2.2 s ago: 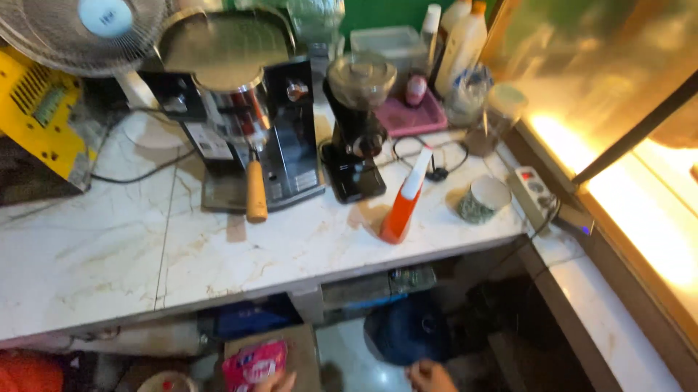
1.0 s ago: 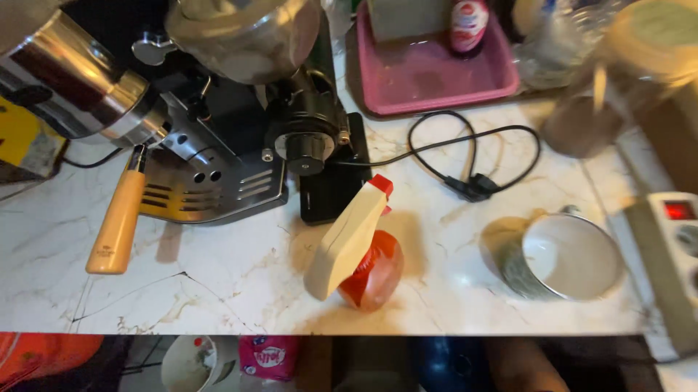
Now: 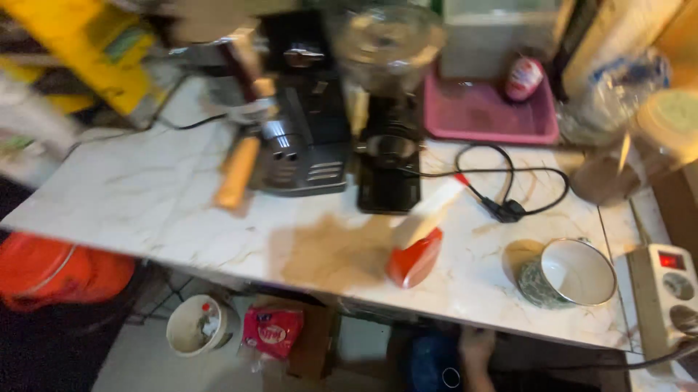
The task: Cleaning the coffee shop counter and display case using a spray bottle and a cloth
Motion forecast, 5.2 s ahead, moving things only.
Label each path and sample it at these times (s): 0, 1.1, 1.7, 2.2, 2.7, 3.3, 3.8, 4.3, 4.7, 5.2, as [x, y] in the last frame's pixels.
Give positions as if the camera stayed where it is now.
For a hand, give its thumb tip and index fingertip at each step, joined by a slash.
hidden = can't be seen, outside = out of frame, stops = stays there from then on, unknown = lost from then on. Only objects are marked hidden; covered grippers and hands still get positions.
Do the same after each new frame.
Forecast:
orange spray bottle with white trigger head: [420, 245] [420, 245] [390, 240] [262, 337] [109, 366] [105, 336] [127, 324] [149, 337] [158, 355] [215, 339]
pink cleaning cloth: hidden outside outside [449, 296] [251, 247] [234, 295] [291, 287] [353, 278] [408, 270] [396, 278]
right hand: [453, 349]/[451, 358] outside/[340, 381] outside [434, 287]/[454, 282] [239, 273]/[238, 244] [261, 288]/[246, 276] unknown

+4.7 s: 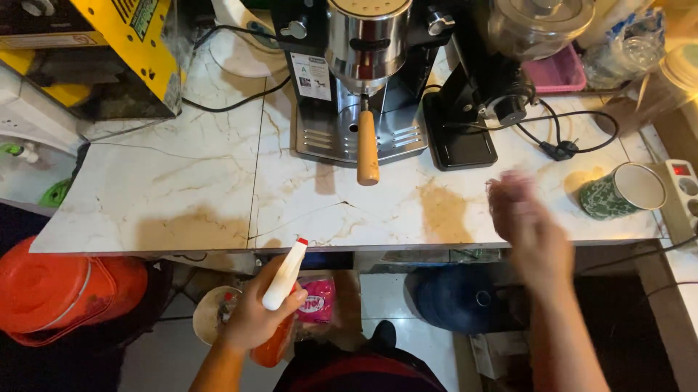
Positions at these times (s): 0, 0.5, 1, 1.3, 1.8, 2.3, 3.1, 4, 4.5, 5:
orange spray bottle with white trigger head: [278, 308] [326, 286] [312, 294] [258, 329] [222, 333] [202, 333] [270, 312] [354, 316] [320, 309] [263, 310]
pink cleaning cloth: [508, 198] [467, 213] [460, 194] [351, 206] [315, 213] [271, 205] [371, 213] [511, 184] [487, 207] [374, 200]
left hand: [303, 292]/[300, 266] [358, 262]/[355, 261] [346, 273]/[345, 255] [282, 309]/[280, 278] [247, 319]/[252, 287] [222, 321]/[226, 287] [286, 320]/[281, 293] [374, 327]/[369, 296] [334, 317]/[328, 287] [279, 315]/[275, 292]
right hand: [520, 206]/[518, 184] [461, 236]/[464, 210] [460, 205]/[452, 192] [332, 229]/[346, 194] [286, 251]/[313, 204] [230, 243]/[252, 196] [353, 238]/[372, 202] [487, 202]/[512, 175] [472, 230]/[494, 199] [365, 220]/[354, 209]

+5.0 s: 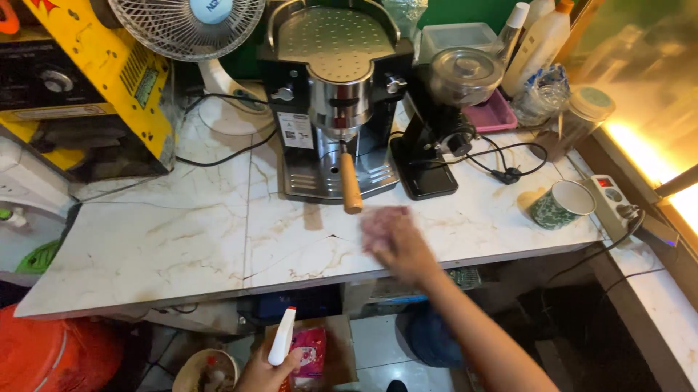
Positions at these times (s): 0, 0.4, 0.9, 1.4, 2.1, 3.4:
orange spray bottle with white trigger head: [281, 346] [253, 355] [238, 364] [256, 354] [286, 350] [164, 370]
pink cleaning cloth: [383, 226] [361, 220] [421, 205] [332, 218] [371, 210] [246, 235]
left hand: [298, 349]/[290, 328] [268, 359]/[263, 354] [260, 366]/[256, 340] [279, 360]/[270, 330] [306, 337]/[296, 321] [183, 370]/[191, 344]
right hand: [377, 245]/[365, 237] [350, 237]/[349, 227] [419, 216]/[425, 205] [333, 236]/[327, 220] [352, 243]/[349, 213] [224, 282]/[246, 233]

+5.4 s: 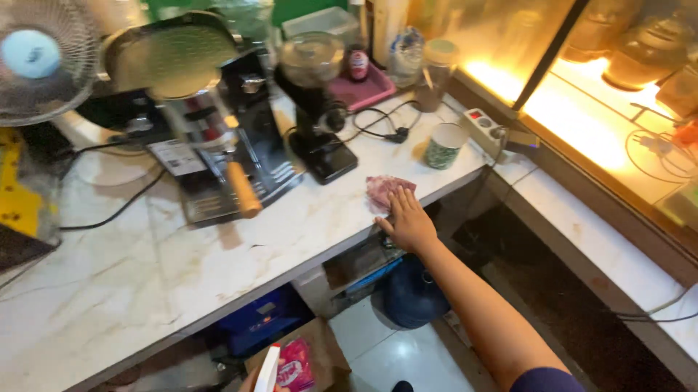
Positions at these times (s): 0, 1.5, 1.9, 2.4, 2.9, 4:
orange spray bottle with white trigger head: [267, 371] [438, 211] [451, 213] [459, 205] [445, 200] [416, 221]
pink cleaning cloth: [387, 193] [509, 169] outside outside [683, 112] [432, 151]
green patterned enamel mug: [445, 146] [498, 126] outside outside hidden hidden
left hand: [268, 355]/[291, 356] [451, 224]/[457, 210] [462, 210]/[471, 213] [477, 221]/[479, 203] [469, 206]/[467, 188] [438, 223]/[431, 207]
right hand: [377, 220]/[391, 193] [488, 138]/[511, 117] outside outside [608, 82]/[585, 83] [433, 162]/[431, 144]

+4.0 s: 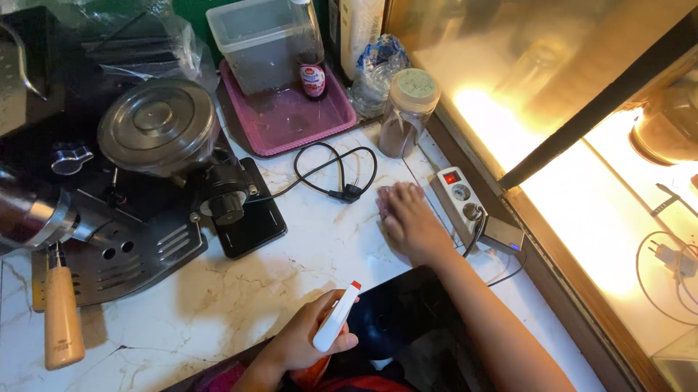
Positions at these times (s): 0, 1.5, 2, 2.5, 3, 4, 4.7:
orange spray bottle with white trigger head: [330, 327] [329, 321] [329, 319] [326, 318] [322, 313] [326, 317] [319, 296]
pink cleaning cloth: [388, 203] [413, 223] [408, 212] [413, 205] [420, 211] [407, 218] [395, 202]
left hand: [356, 338]/[359, 303] [355, 332]/[358, 299] [354, 329]/[357, 299] [349, 331]/[353, 297] [350, 325]/[355, 291] [352, 333]/[359, 296] [350, 303]/[341, 298]
right hand: [385, 220]/[390, 191] [436, 192]/[437, 186] [418, 218]/[417, 224] [391, 230]/[404, 197] [414, 228]/[411, 214] [406, 245]/[402, 221] [378, 235]/[382, 207]

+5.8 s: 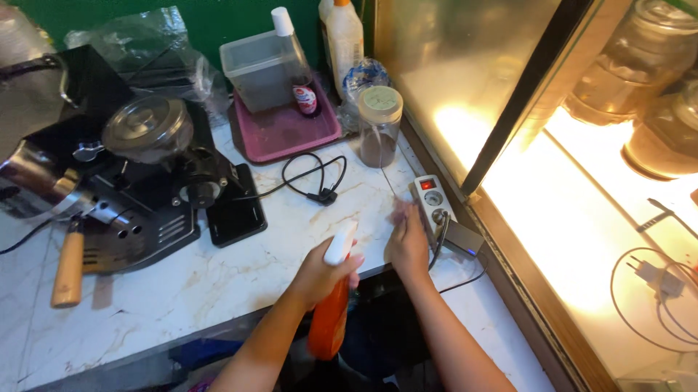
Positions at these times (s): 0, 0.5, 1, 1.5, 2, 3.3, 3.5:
orange spray bottle with white trigger head: [333, 294] [253, 330] [248, 353] [236, 337] hidden hidden outside
pink cleaning cloth: [401, 213] [396, 208] [386, 199] [367, 191] [356, 187] [367, 230] [383, 217]
black power cord with plug: [314, 177] [314, 177] [314, 177] [333, 197] [298, 186] [308, 203] [308, 203]
left hand: [362, 261]/[354, 246] [274, 333]/[283, 307] [246, 366]/[267, 340] [230, 339]/[244, 344] unknown
right hand: [402, 220]/[409, 202] [378, 225]/[392, 197] [361, 215]/[376, 194] [360, 208]/[360, 188] [348, 200]/[343, 196] [361, 253]/[358, 231] [366, 238]/[371, 214]

